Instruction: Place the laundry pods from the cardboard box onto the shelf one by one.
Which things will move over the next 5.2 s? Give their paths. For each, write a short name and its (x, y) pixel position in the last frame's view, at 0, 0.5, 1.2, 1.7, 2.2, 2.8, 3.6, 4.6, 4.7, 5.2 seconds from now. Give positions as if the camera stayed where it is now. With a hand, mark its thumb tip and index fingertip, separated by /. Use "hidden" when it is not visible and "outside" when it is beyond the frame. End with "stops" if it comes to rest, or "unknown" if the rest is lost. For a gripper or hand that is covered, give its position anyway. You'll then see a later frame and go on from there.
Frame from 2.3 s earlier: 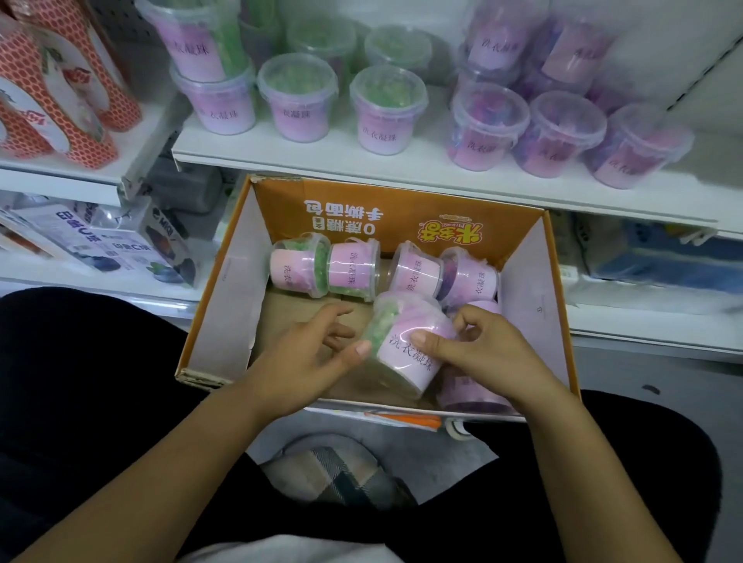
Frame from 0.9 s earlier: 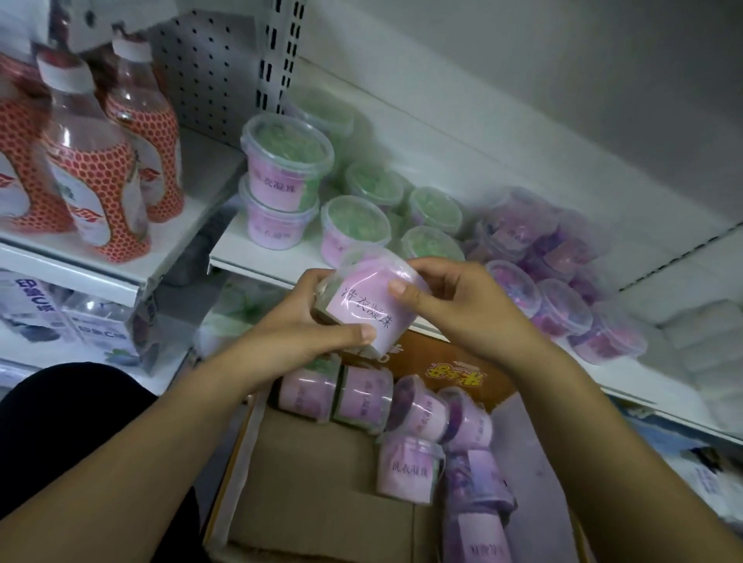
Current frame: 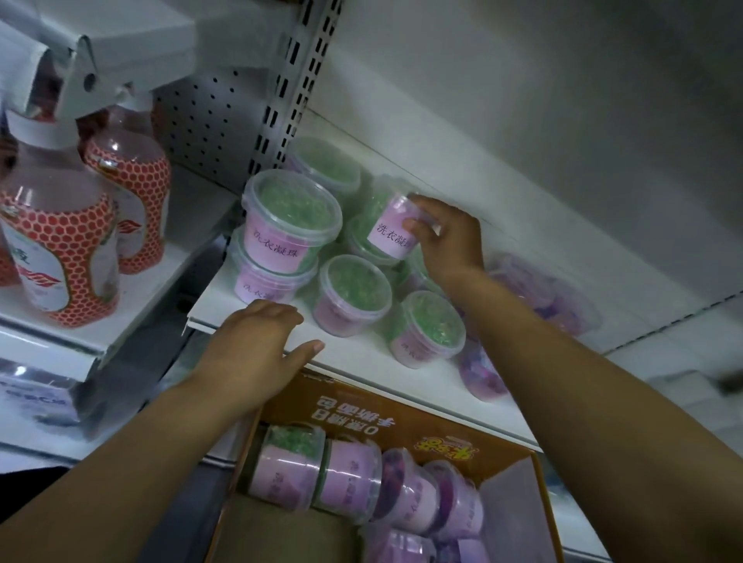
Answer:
tub of green laundry pods: (287, 467) (287, 467) (287, 467) (287, 467) (284, 472) (341, 478) (395, 415) (463, 249) (457, 252) (449, 253)
left hand: (323, 341)/(298, 321) (328, 342)/(302, 333) (317, 401)/(298, 374) (255, 450)/(217, 407) (255, 447)/(249, 435) (334, 517)/(325, 435) (372, 435)/(376, 388) (351, 361)/(335, 337) stops
right hand: (406, 223)/(409, 200) (393, 236)/(399, 213) (385, 323)/(395, 303) (330, 488)/(334, 485) (303, 476)/(303, 491) (385, 468)/(383, 463) (430, 433)/(426, 352) (460, 254)/(482, 218) (454, 258)/(475, 222) (444, 259)/(457, 227)

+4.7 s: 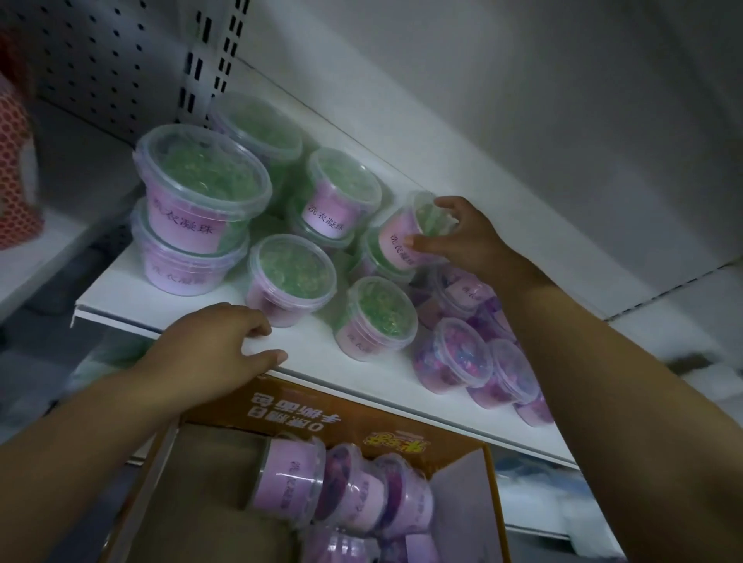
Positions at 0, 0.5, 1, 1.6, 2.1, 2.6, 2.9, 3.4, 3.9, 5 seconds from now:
tub of green laundry pods: (289, 478) (289, 478) (289, 478) (289, 478) (286, 488) (281, 477) (299, 468) (334, 407) (321, 405) (321, 237)
left hand: (286, 352)/(272, 323) (287, 350)/(275, 323) (277, 352)/(271, 324) (240, 370)/(215, 370) (203, 401)/(153, 423) (258, 428)/(235, 416) (283, 493)/(275, 422) (291, 409)/(293, 380) (275, 426)/(284, 355) (213, 332)/(187, 316)
right hand: (407, 241)/(433, 203) (396, 242)/(415, 208) (399, 238)/(427, 214) (349, 404)/(358, 400) (297, 481)/(315, 484) (302, 480)/(308, 472) (331, 469)/(332, 453) (418, 445)/(404, 410) (358, 430)/(378, 344) (300, 249)/(335, 192)

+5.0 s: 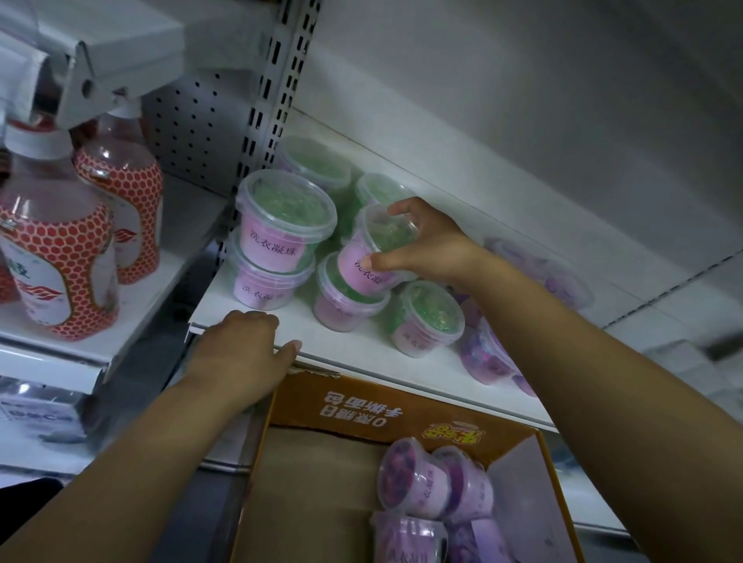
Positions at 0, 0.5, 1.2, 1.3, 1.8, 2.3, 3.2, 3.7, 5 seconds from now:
tub of green laundry pods: (409, 539) (409, 539) (409, 539) (409, 539) (409, 539) outside outside outside (460, 291)
left hand: (298, 337)/(272, 326) (304, 337)/(272, 346) (304, 363)/(277, 348) (303, 388)/(276, 370) outside/(214, 538) outside/(235, 524) outside/(424, 552) outside/(487, 529) (496, 321)/(474, 244)
right hand: (366, 261)/(386, 210) (355, 261)/(374, 207) (372, 284)/(415, 238) (392, 323)/(429, 284) (421, 542)/(446, 507) outside/(429, 539) outside/(515, 557) outside/(515, 536) (499, 466)/(490, 445)

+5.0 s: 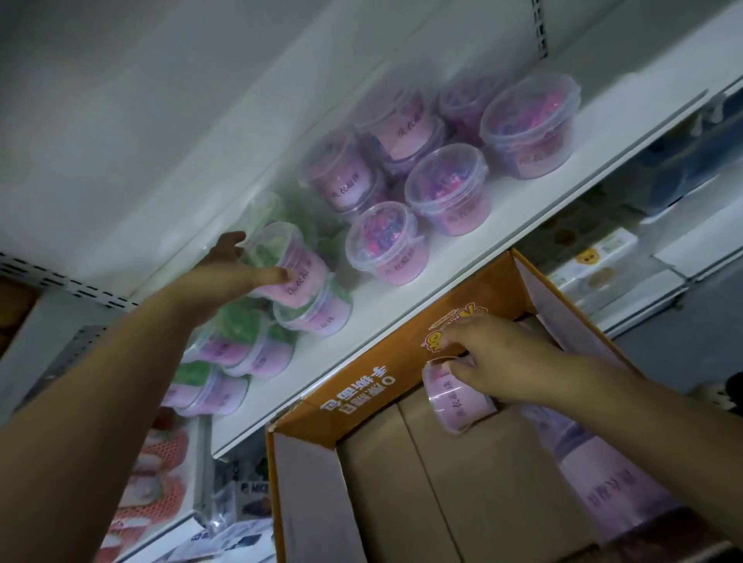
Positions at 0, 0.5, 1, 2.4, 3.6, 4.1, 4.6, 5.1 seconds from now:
tub of green laundry pods: (288, 266) (280, 274) (275, 276) stops
tub of pink and purple laundry pods: (457, 394) (459, 392) (461, 390) (429, 445) (456, 288) (470, 181) (490, 47) (476, 27)
left hand: (295, 275)/(249, 231) (279, 291)/(243, 243) (287, 285)/(226, 261) (374, 454)/(367, 436) (467, 284)/(414, 223) (508, 151)/(437, 112) (536, 16)/outside (528, 2)/outside
right hand: (444, 355)/(434, 340) (442, 371)/(434, 368) (452, 376)/(440, 352) (418, 512)/(401, 425) (493, 257)/(476, 261) (547, 191)/(553, 176) (563, 177)/(582, 154) (567, 163)/(579, 141)

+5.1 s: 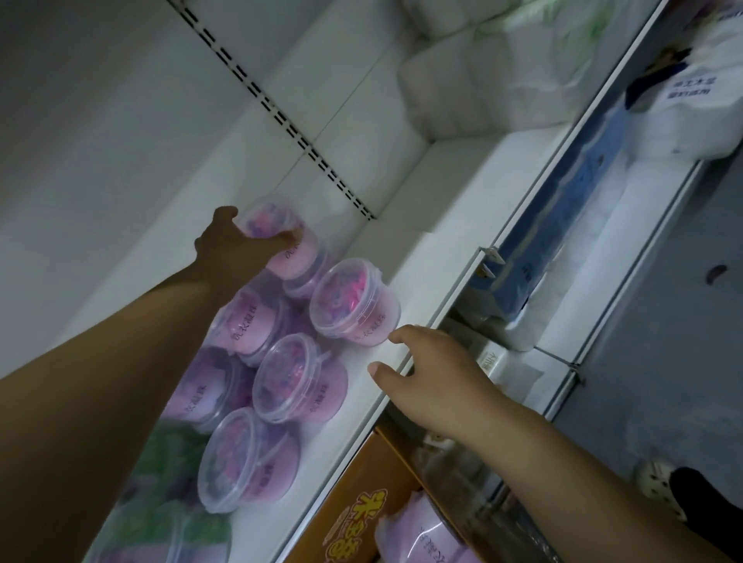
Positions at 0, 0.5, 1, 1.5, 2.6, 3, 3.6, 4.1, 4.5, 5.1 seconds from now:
tub of pink and purple laundry pods: (279, 237) (283, 248) (286, 247) (280, 255) stops
left hand: (300, 226)/(236, 207) (295, 241)/(243, 225) (299, 236)/(247, 230) (268, 357)/(265, 351) outside outside outside outside outside outside
right hand: (372, 360)/(387, 323) (380, 362)/(392, 324) (372, 365)/(385, 326) (360, 451)/(363, 444) outside outside outside outside outside outside

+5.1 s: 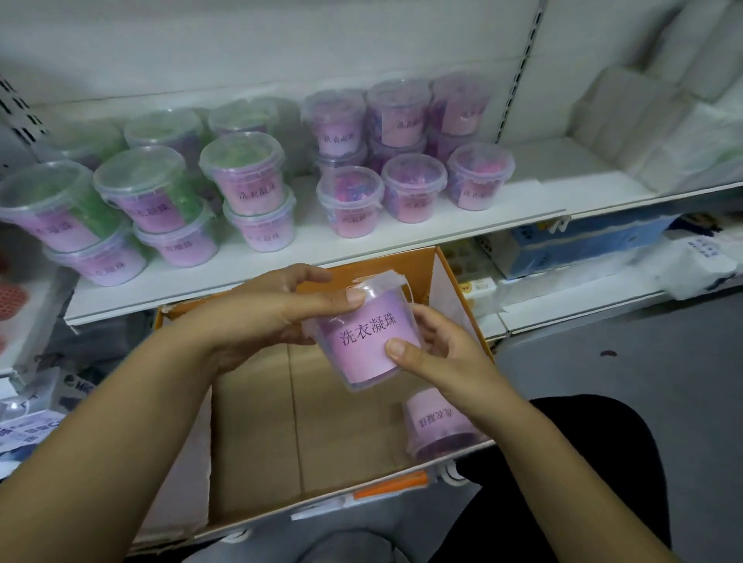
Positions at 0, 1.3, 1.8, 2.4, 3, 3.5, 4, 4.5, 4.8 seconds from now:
tub of pink and purple laundry pods: (367, 332) (364, 154) (355, 159) (349, 164) stops
tub of pink and purple laundry pods: (395, 330) (395, 330) (395, 330) (390, 338) (376, 340) (338, 363) (326, 352) (340, 333) (359, 311)
left hand: (364, 309)/(346, 281) (376, 160)/(348, 107) (366, 165)/(338, 104) (337, 211)/(320, 203) (326, 402)/(323, 406) (313, 358)/(321, 363) (281, 337)/(321, 370) (335, 303)/(326, 313) (365, 289)/(332, 293)
right hand: (385, 347)/(387, 304) (395, 285)/(400, 271) (395, 283)/(401, 271) (380, 309)/(398, 296) (368, 336)/(388, 317) (361, 328)/(352, 340) (338, 383)/(346, 330) (345, 382)/(367, 305) (360, 361)/(389, 283)

